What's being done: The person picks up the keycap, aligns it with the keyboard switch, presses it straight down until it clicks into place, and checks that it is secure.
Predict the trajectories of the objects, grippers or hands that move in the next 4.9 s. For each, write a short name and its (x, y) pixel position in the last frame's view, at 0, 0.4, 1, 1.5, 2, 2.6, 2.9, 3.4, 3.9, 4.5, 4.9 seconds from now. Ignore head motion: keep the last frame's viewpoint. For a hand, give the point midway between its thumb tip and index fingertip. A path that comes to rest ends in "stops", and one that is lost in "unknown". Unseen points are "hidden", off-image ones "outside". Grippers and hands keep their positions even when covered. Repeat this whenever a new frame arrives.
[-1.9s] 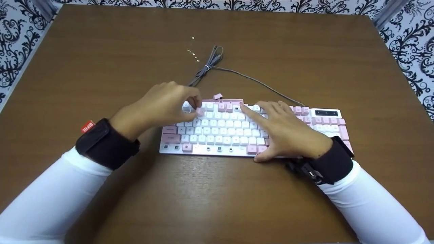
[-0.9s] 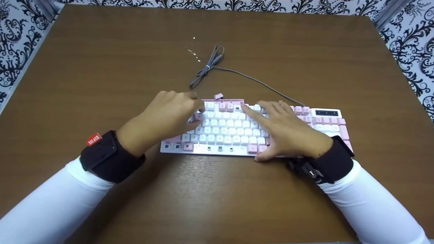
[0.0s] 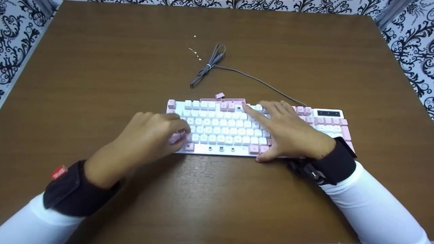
small pink keycap: (183, 135) hidden hidden hidden hidden hidden hidden hidden (178, 146) stops
left hand: (186, 138) (179, 146) (177, 149) (179, 149) (177, 149) (177, 151) (179, 152) (177, 151) (176, 151) (180, 151) (177, 148)

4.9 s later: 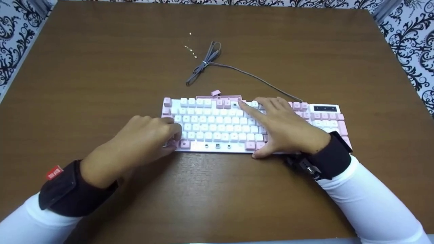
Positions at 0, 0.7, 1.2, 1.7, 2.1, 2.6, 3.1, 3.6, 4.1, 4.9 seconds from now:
small pink keycap: (216, 93) (216, 93) (218, 93) (220, 93) (220, 93) (206, 100) (191, 107) (173, 116) (164, 142) hidden
left hand: (173, 146) (212, 109) (218, 91) (221, 92) (222, 94) (220, 92) (210, 95) (179, 116) (167, 146) (164, 149)

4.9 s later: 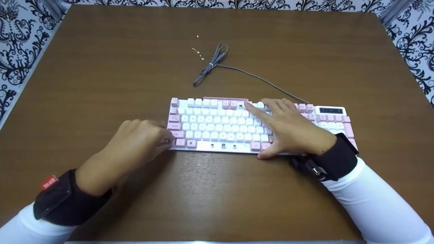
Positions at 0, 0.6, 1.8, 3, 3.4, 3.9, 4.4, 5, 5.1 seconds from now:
long pink spacebar keycap: (226, 98) (226, 98) (226, 98) (226, 98) (226, 98) (226, 98) (227, 98) (227, 87) (228, 82)
left hand: (171, 147) (169, 145) (169, 146) (167, 149) (181, 132) (221, 88) (225, 96) (222, 82) (221, 81)

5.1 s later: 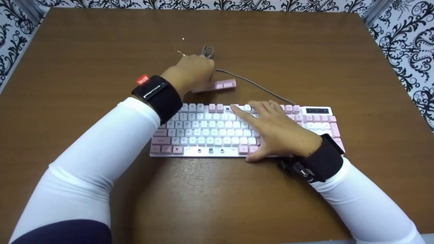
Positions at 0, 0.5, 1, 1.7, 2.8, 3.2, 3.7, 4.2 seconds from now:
long pink spacebar keycap: (214, 85) (216, 87) (212, 91) (212, 94) (216, 131) (215, 150) stops
left hand: (207, 84) (213, 83) (215, 91) (214, 97) (216, 129) (211, 145) (209, 148) (210, 148)

